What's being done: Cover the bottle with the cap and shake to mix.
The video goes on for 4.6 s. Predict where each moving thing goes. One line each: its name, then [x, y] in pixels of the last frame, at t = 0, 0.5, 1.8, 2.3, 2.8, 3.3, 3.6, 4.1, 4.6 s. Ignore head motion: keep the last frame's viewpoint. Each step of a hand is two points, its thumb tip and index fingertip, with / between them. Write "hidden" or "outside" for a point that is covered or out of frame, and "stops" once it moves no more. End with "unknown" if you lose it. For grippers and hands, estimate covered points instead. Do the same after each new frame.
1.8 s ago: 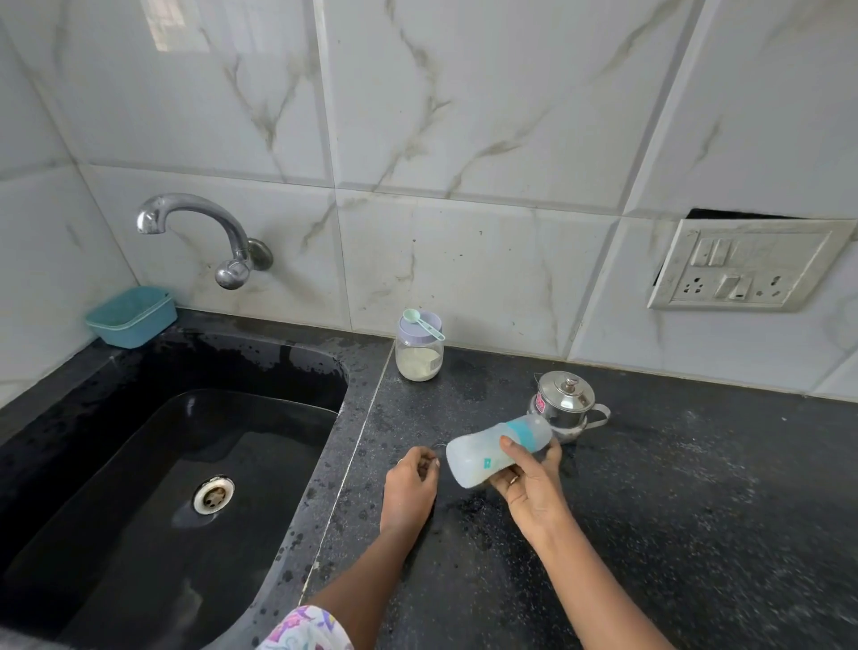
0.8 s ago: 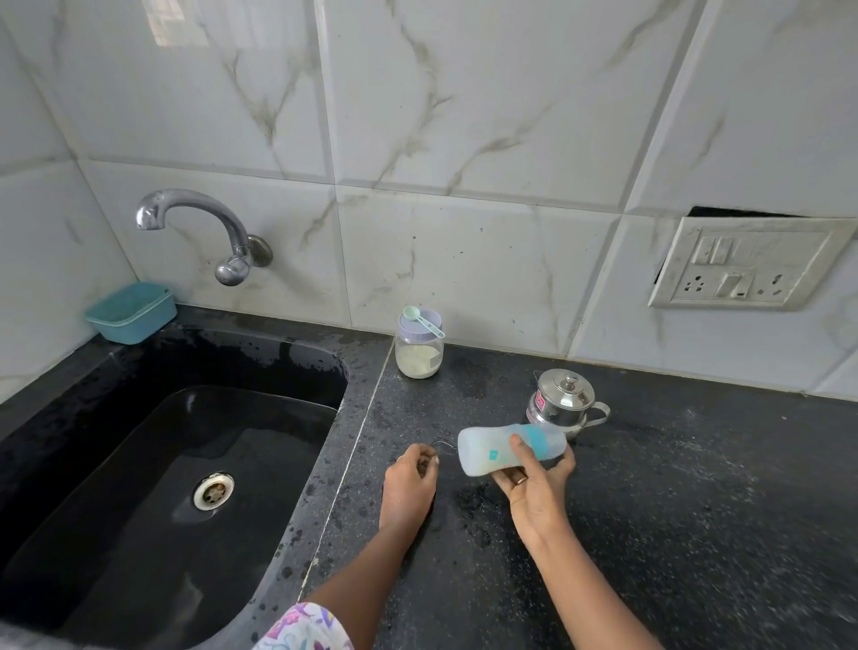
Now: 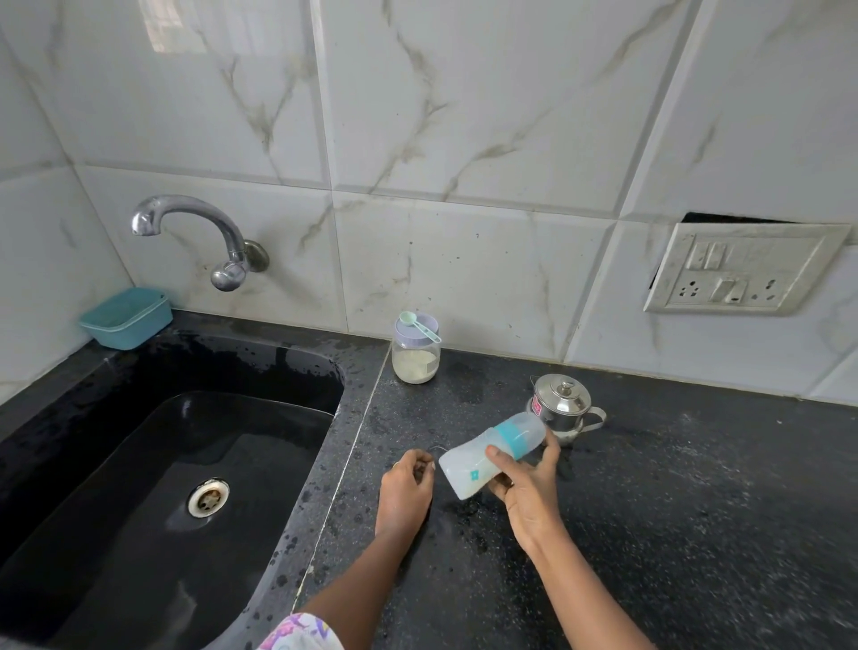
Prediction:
right hand: [487, 451]/[527, 420] [494, 450]/[534, 423] [495, 450]/[535, 423] [492, 454]/[533, 423] [495, 452]/[532, 423] [500, 451]/[534, 427] [504, 450]/[538, 429] [498, 452]/[534, 429] [505, 451]/[541, 428]

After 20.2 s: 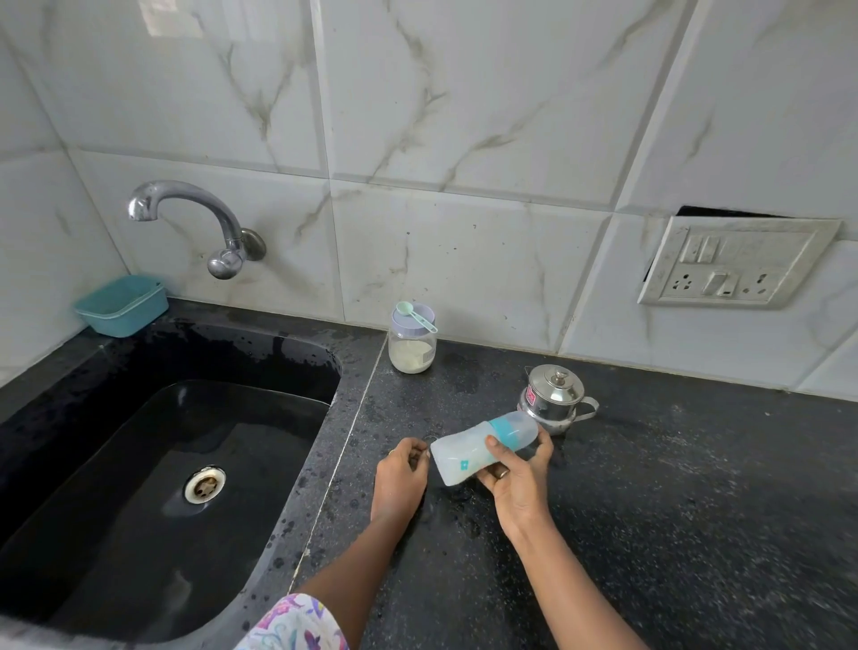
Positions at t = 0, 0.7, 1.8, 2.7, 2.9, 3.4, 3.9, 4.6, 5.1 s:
translucent baby bottle with teal ring and clear cap: [484, 446] [506, 384] [497, 439] [488, 447] [494, 444] [503, 440] [500, 442] [491, 445] [504, 437]
right hand: [483, 442]/[523, 415] [515, 400]/[548, 331] [501, 431]/[538, 409] [488, 441]/[526, 417] [494, 439]/[531, 423] [503, 435]/[541, 421] [502, 436]/[541, 420] [492, 440]/[531, 416] [504, 433]/[542, 422]

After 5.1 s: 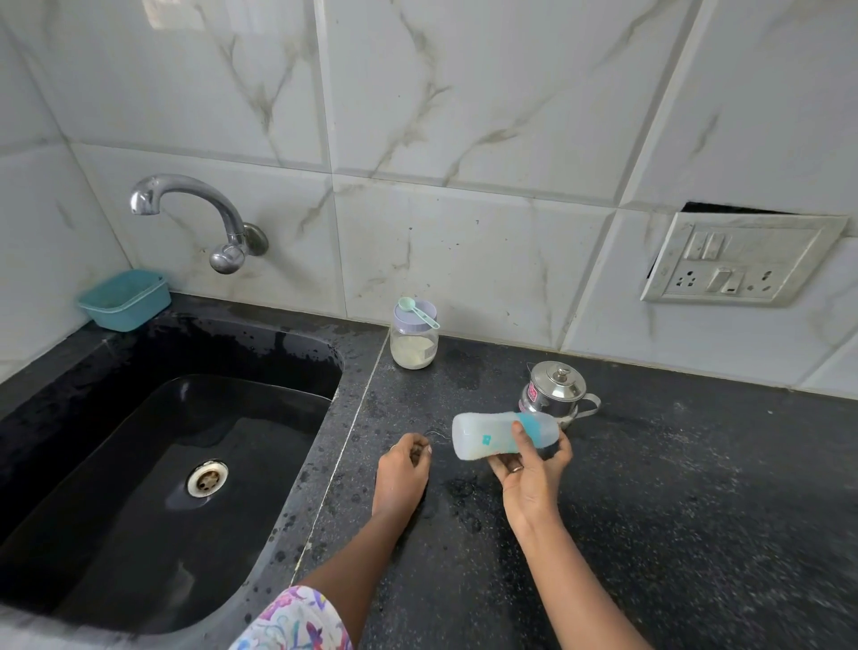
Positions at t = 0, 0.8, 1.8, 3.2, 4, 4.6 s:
translucent baby bottle with teal ring and clear cap: [505, 433] [496, 435] [488, 443] [487, 440] [495, 402] [503, 325]
right hand: [506, 430]/[544, 418] [497, 430]/[535, 414] [490, 436]/[530, 415] [492, 433]/[530, 412] [497, 400]/[535, 361] [517, 336]/[541, 253]

